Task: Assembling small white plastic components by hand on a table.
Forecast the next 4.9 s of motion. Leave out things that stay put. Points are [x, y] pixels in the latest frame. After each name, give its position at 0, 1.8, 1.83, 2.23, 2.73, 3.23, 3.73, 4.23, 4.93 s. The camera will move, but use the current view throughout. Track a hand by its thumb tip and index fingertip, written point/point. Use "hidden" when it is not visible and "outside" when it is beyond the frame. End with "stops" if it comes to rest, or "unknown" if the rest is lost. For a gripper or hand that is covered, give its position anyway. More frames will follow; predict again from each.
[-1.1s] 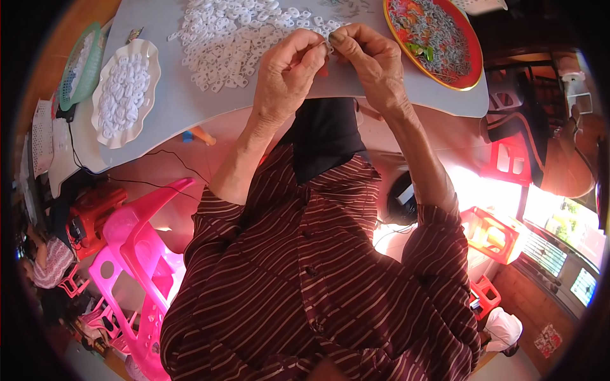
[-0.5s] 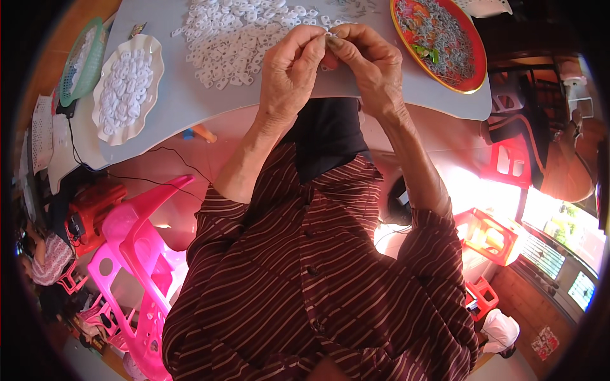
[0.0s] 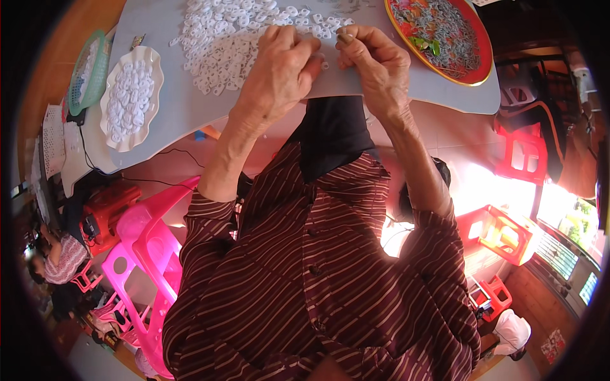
white plastic base piece with holes: [341, 33] [354, 30] [355, 30] [354, 32] [345, 36] [345, 35] [343, 34] [337, 44] [336, 52]
white oval plastic cap: hidden [340, 37] [340, 37] [333, 27] [332, 22] [345, 29] [342, 30] [337, 42] hidden
left hand: [311, 57]/[315, 46] [336, 47]/[333, 35] [336, 46]/[334, 34] [327, 33]/[329, 24] [322, 21]/[327, 13] [336, 26]/[338, 21] [336, 28]/[331, 31] [329, 32]/[324, 33] [325, 39]/[321, 48]
right hand: [347, 39]/[342, 36] [360, 37]/[357, 22] [359, 37]/[357, 22] [351, 38]/[351, 25] [341, 43]/[347, 22] [343, 42]/[348, 21] [342, 43]/[346, 21] [325, 55]/[336, 33] [330, 58]/[338, 47]

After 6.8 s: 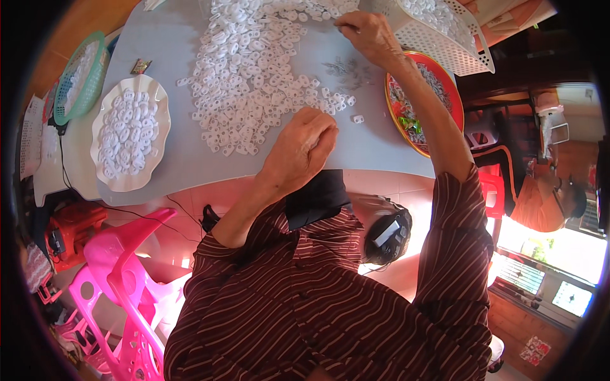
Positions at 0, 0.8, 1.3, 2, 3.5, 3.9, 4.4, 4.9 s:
white plastic base piece with holes: hidden [288, 132] [307, 132] [335, 131] [335, 117] [333, 126] [333, 128] [336, 121]
left hand: [332, 134]/[331, 136] [284, 93]/[287, 89] [285, 130]/[285, 122] [330, 130]/[334, 133] [330, 120]/[332, 121] [330, 128]/[331, 130] [330, 129]/[329, 133] [332, 124]/[334, 126]
right hand: [343, 25]/[338, 21] [340, 57]/[339, 55] [332, 126]/[334, 115] [339, 115]/[336, 112] [342, 113]/[342, 101] [341, 117]/[337, 118] [348, 115]/[337, 115] [342, 116]/[335, 116]

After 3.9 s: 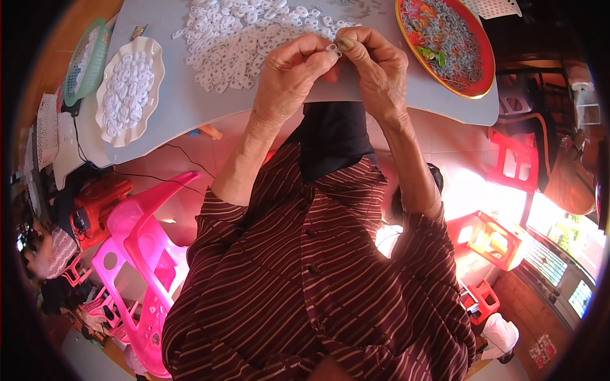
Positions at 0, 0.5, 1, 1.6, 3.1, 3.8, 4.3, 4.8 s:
white plastic base piece with holes: [333, 50] [333, 51] [334, 42] [346, 50] [348, 31] [346, 32] [346, 31] [354, 34]
white oval plastic cap: hidden hidden hidden hidden hidden hidden [300, 11] [336, 30]
left hand: [333, 55]/[335, 58] [332, 56]/[333, 61] [333, 48]/[337, 53] [329, 43]/[344, 59] [297, 17]/[303, 6] [289, 16]/[296, 4] [293, 11]/[296, 4] [326, 35]/[329, 29]
right hand: [343, 41]/[340, 43] [351, 38]/[340, 41] [344, 39]/[337, 42] [346, 45]/[335, 41] [351, 37]/[344, 34] [347, 39]/[341, 36] [346, 37]/[341, 36] [362, 32]/[348, 28]

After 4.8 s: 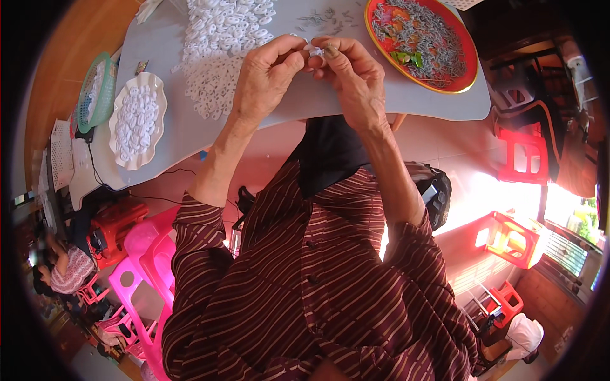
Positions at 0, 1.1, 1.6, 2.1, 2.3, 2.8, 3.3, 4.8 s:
white plastic base piece with holes: [322, 52] [316, 59] [314, 57] [315, 56] [316, 54] [309, 64] [310, 68] hidden
left hand: [302, 56]/[305, 50] [295, 51]/[306, 56] [297, 41]/[307, 49] [304, 48]/[301, 58] [308, 51]/[303, 58] [300, 58]/[297, 57] [298, 61]/[299, 61] [294, 62]/[300, 71]
right hand: [332, 48]/[320, 46] [322, 57]/[314, 53] [316, 60]/[322, 45] [314, 62]/[321, 45] [314, 62]/[319, 44] [300, 75]/[310, 55] [304, 76]/[313, 64] outside

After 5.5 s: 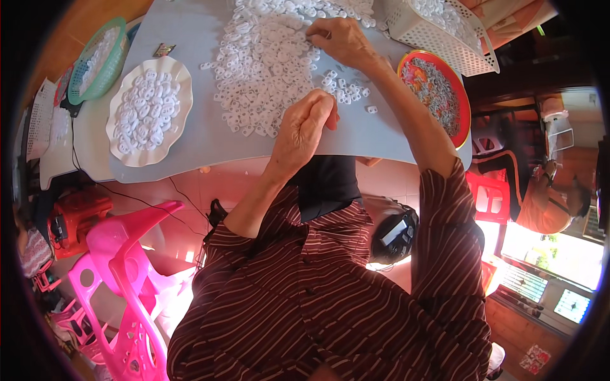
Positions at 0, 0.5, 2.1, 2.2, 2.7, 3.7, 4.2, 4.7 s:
white plastic base piece with holes: hidden hidden [338, 93] [333, 92] [341, 102] [340, 99] [353, 106] [353, 107]
left hand: [327, 99]/[331, 115] [328, 98]/[333, 116] [338, 95]/[334, 101] [337, 95]/[332, 101] [340, 106]/[338, 110] [341, 102]/[340, 107] [353, 107]/[351, 114] [353, 111]/[348, 114]
right hand: [319, 33]/[314, 28] [323, 45]/[320, 40] [347, 94]/[342, 94] [344, 95]/[339, 95] [366, 47]/[365, 45] [358, 103]/[353, 96] [366, 106]/[366, 93] [361, 108]/[362, 97]

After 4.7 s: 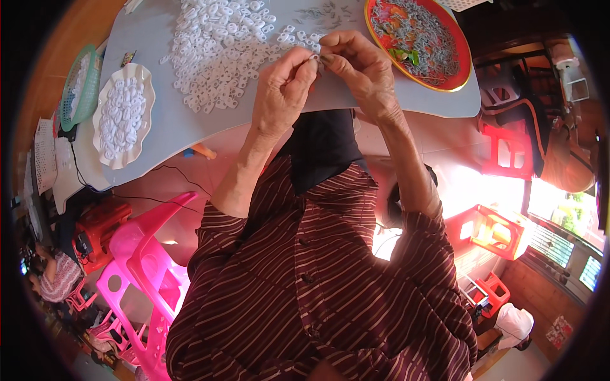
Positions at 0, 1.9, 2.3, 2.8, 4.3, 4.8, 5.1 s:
white plastic base piece with holes: [315, 58] [319, 53] [325, 46] [319, 49] [323, 60] [325, 48] [335, 24]
white oval plastic cap: hidden [267, 21] [294, 19] [317, 41] hidden [325, 47] [335, 23]
left hand: [314, 62]/[313, 67] [258, 21]/[267, 11] [287, 22]/[288, 24] [308, 36]/[308, 44] [316, 48]/[311, 61] [316, 45]/[317, 51] [313, 49]/[314, 56]
right hand: [326, 58]/[324, 45] [325, 55]/[325, 54] [329, 52]/[324, 49] [326, 55]/[326, 37] [316, 66]/[322, 55] [323, 55]/[322, 49] [343, 21]/[338, 18]

